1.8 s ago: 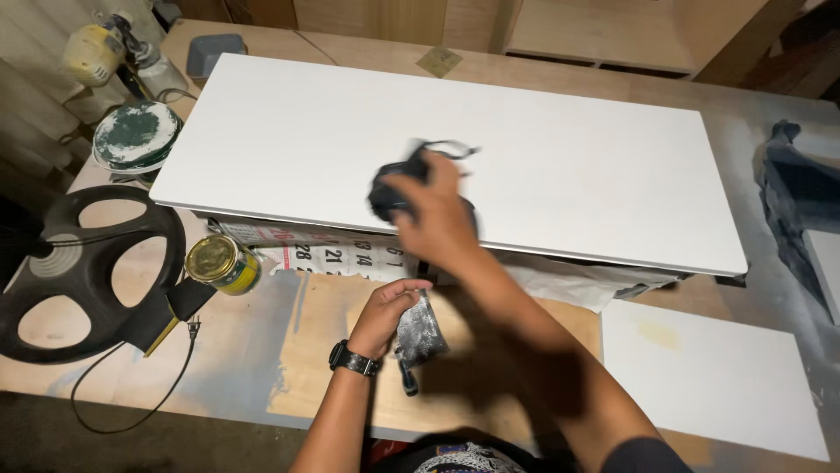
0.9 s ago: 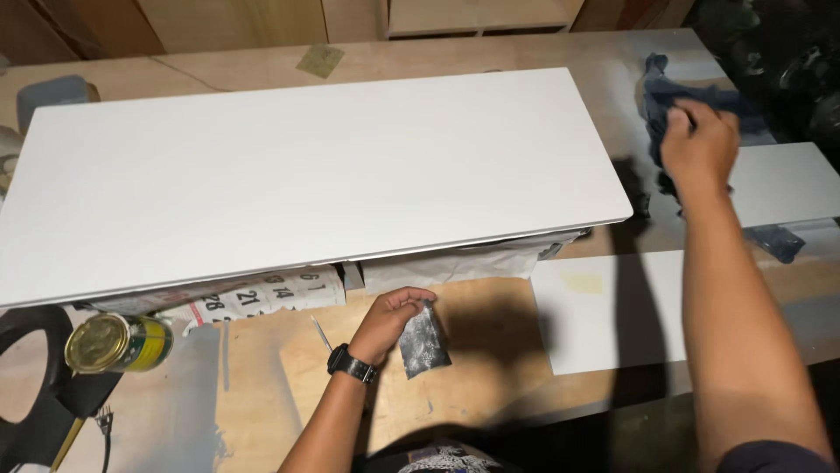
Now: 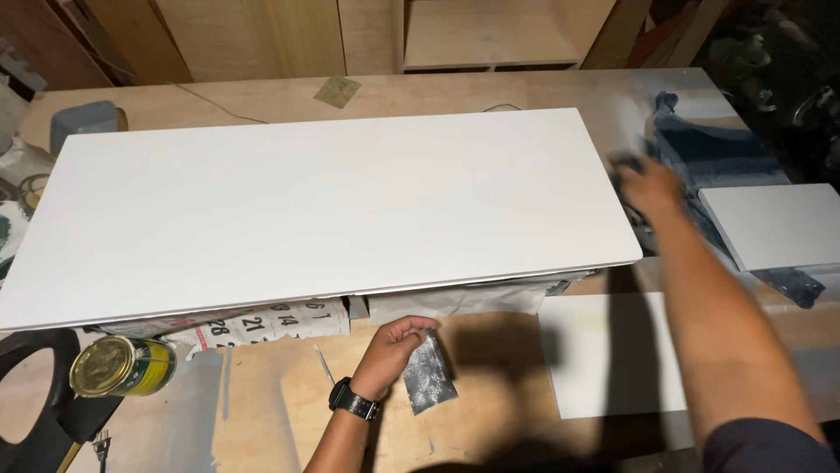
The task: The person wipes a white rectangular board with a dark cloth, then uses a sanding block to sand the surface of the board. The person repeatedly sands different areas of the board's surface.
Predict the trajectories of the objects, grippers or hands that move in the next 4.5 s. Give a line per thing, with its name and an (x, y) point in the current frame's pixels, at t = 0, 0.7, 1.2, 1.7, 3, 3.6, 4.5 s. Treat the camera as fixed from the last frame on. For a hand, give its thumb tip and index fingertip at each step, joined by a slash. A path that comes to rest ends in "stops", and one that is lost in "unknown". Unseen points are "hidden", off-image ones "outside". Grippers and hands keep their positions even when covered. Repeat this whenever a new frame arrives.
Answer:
dark cloth: (633, 187) (283, 226) (632, 172) (554, 115) outside (561, 218) outside
gray sanding block (sandpaper pad): (428, 374) (415, 325) (432, 270) (425, 291) (184, 405) (291, 366) outside
left hand: (422, 335)/(438, 327) (391, 308)/(397, 293) (410, 249)/(415, 238) (401, 280)/(402, 261) (149, 407)/(144, 387) (261, 345)/(281, 327) outside
right hand: (624, 167)/(634, 161) (267, 259)/(243, 235) (617, 146)/(629, 151) (529, 115)/(550, 100) outside (558, 196)/(586, 178) outside

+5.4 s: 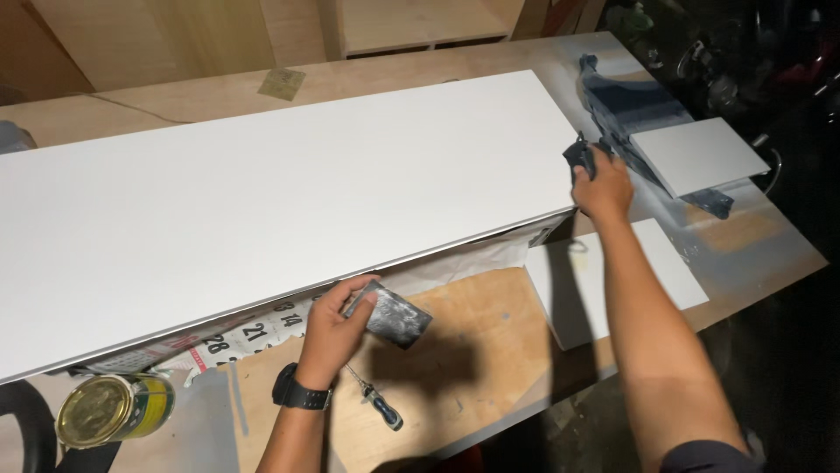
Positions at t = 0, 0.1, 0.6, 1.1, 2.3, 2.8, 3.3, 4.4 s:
dark cloth: (583, 160) (553, 162) (212, 267) outside (516, 205) (622, 239) (492, 319) (444, 351)
gray sanding block (sandpaper pad): (392, 315) (384, 318) (203, 408) outside (437, 328) (496, 321) (442, 335) (334, 368)
left hand: (373, 296)/(377, 275) (358, 298)/(362, 277) (162, 414)/(161, 395) outside (410, 312)/(408, 294) (476, 302)/(473, 288) (410, 331)/(405, 318) (310, 398)/(295, 340)
right hand: (578, 167)/(591, 147) (543, 178)/(553, 156) (202, 306)/(188, 266) outside (523, 226)/(514, 202) (646, 213)/(623, 207) (488, 282)/(476, 295) (365, 371)/(372, 344)

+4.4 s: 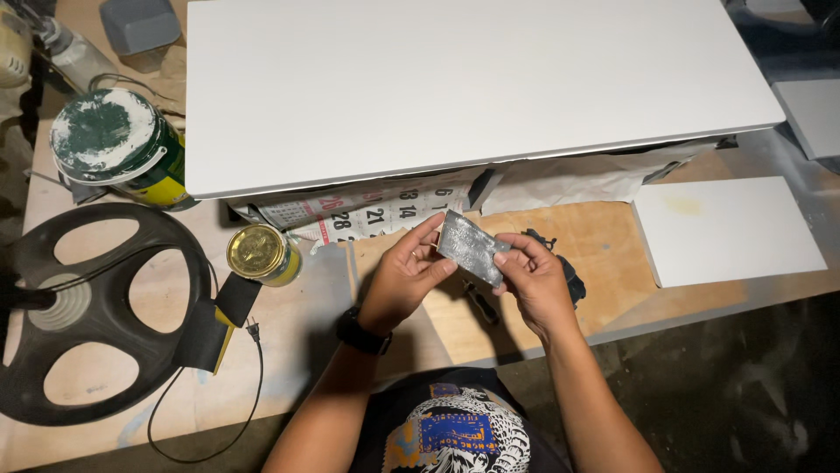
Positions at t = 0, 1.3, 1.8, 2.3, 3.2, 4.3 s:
gray sanding block (sandpaper pad): (471, 248) (480, 276) (482, 236) (426, 239) (223, 191) (226, 121)
left hand: (457, 267)/(442, 216) (456, 238)/(459, 251) (466, 220)/(472, 215) (426, 224)/(422, 209) (190, 194)/(198, 168) (220, 187)/(220, 158)
right hand: (496, 258)/(501, 237) (488, 272)/(469, 248) (487, 253)/(484, 218) (431, 260)/(417, 221) (245, 211)/(213, 189) (242, 141)/(221, 123)

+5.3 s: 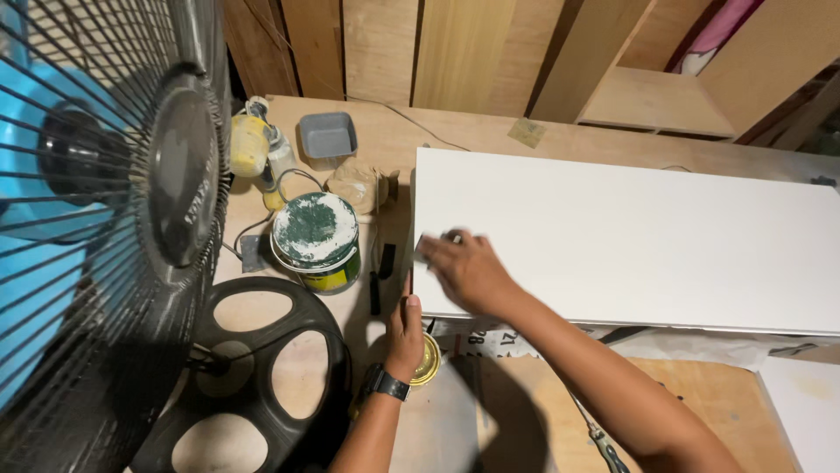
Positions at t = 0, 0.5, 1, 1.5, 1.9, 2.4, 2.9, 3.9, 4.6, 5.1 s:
gray sanding block (sandpaper pad): (427, 251) (443, 226) (423, 237) (426, 223) (426, 215) (417, 218) (446, 180) (443, 158) (417, 160) (423, 158)
right hand: (434, 271)/(421, 254) (453, 238)/(441, 222) (436, 252)/(429, 248) (433, 245)/(424, 233) (436, 224)/(438, 231) (425, 231)/(414, 222) (452, 190)/(450, 192) (450, 167)/(435, 157) (420, 174)/(410, 155) (426, 174)/(414, 160)

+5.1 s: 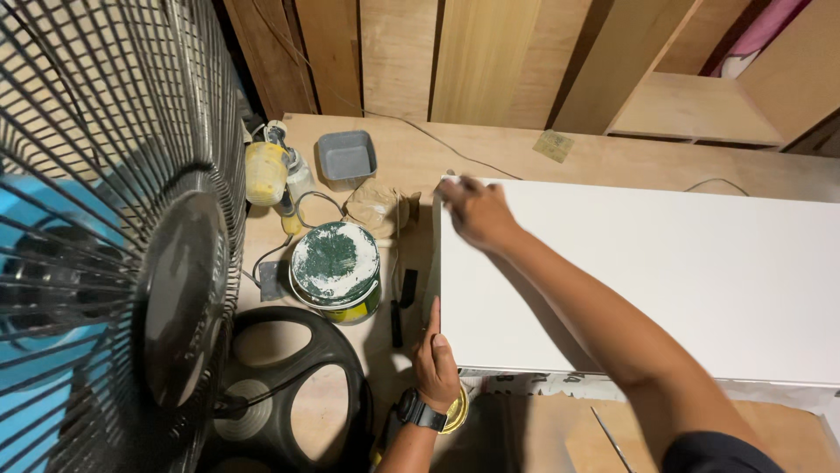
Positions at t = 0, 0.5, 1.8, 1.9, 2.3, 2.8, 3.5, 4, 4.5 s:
gray sanding block (sandpaper pad): (448, 188) (461, 213) (444, 345) (463, 302) (448, 353) (464, 333) (446, 356) (441, 341) (475, 306)
left hand: (438, 338)/(435, 302) (433, 338)/(431, 303) (457, 375)/(447, 354) (461, 378)/(432, 320) (457, 387)/(437, 323) (456, 383)/(433, 320) (461, 385)/(459, 359) (447, 381)/(443, 345) (452, 389)/(431, 325)
right hand: (451, 205)/(438, 190) (470, 224)/(463, 204) (464, 368)/(442, 350) (477, 319)/(463, 301) (468, 370)/(449, 349) (480, 352)/(466, 329) (465, 367)/(451, 351) (456, 358)/(441, 338) (486, 323)/(479, 305)

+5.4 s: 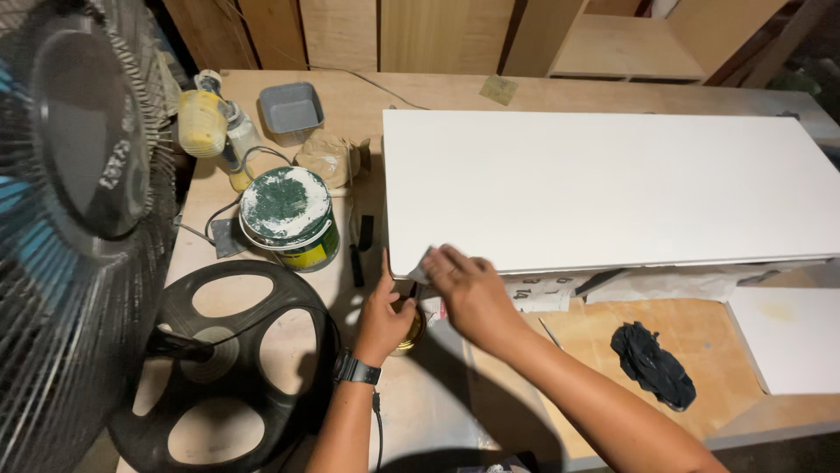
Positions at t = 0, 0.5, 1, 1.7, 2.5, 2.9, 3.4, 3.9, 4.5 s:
gray sanding block (sandpaper pad): (424, 268) (424, 289) (417, 278) (466, 259) (454, 247) (425, 260) (449, 222) (461, 200) (456, 195)
left hand: (414, 301)/(386, 246) (409, 304)/(386, 246) (403, 303)/(384, 248) (420, 298)/(383, 243) (420, 290)/(384, 243) (400, 270)/(385, 242) stops
right hand: (443, 287)/(427, 267) (431, 348)/(423, 279) (444, 300)/(414, 272) (458, 282)/(459, 254) (453, 268)/(451, 252) (446, 290)/(431, 289) (445, 242)/(441, 235) (458, 212)/(460, 207) (455, 203)/(455, 201)

